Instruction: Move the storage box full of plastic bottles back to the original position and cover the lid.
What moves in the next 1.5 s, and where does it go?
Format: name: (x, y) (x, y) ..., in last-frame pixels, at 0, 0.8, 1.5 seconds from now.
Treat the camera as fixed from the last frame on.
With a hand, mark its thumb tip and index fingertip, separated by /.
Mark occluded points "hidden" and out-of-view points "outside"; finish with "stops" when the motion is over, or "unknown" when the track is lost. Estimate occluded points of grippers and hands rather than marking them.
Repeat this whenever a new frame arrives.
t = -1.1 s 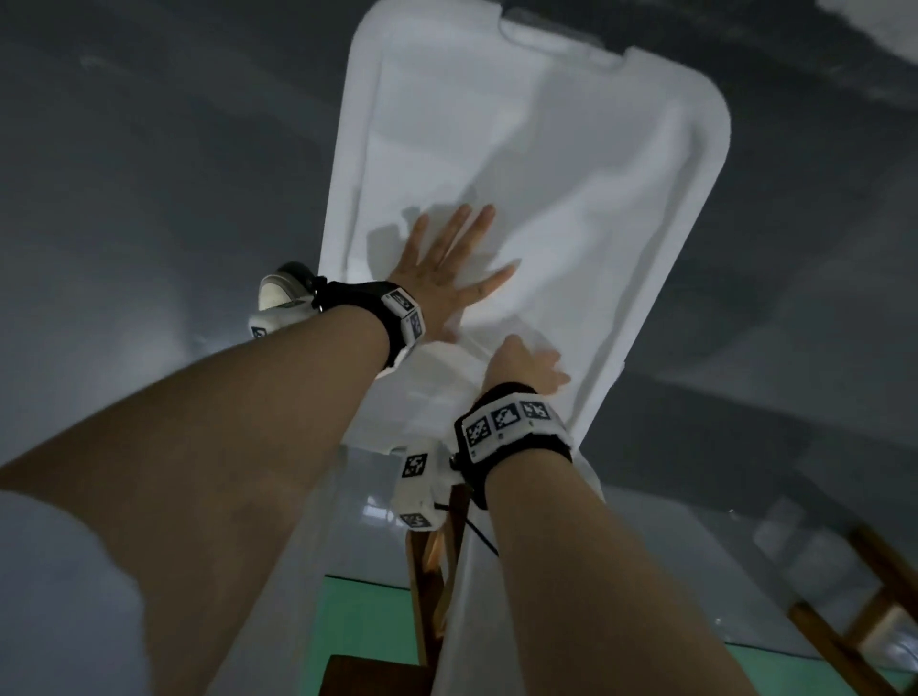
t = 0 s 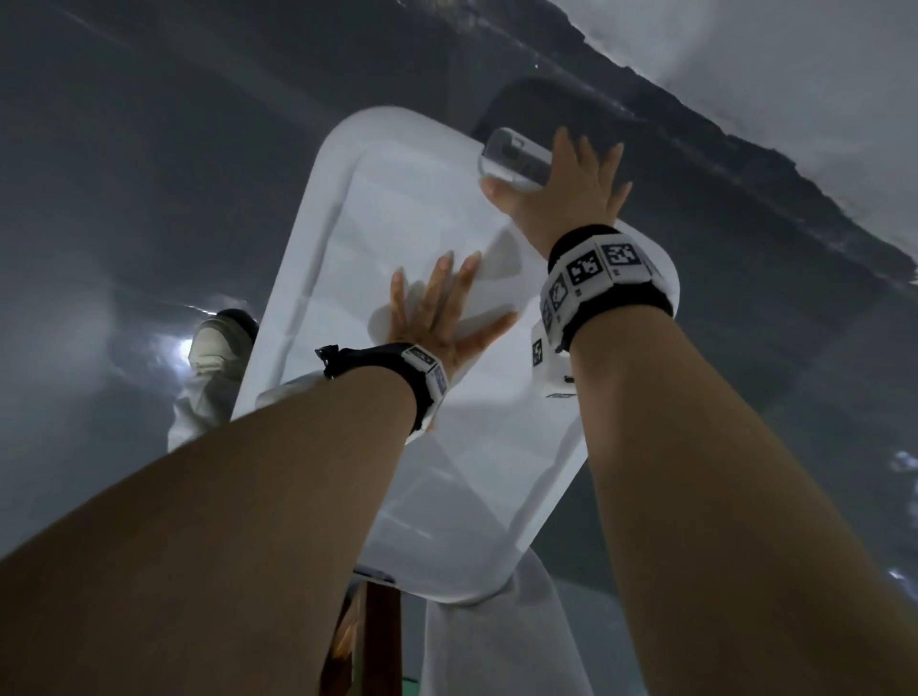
gray storage box latch: (539, 166) (535, 176) (532, 187)
left hand: (424, 432)/(516, 298) (439, 406)/(509, 298) (430, 436)/(508, 294)
right hand: (487, 175)/(565, 134) (511, 180)/(531, 138) (507, 208)/(528, 162)

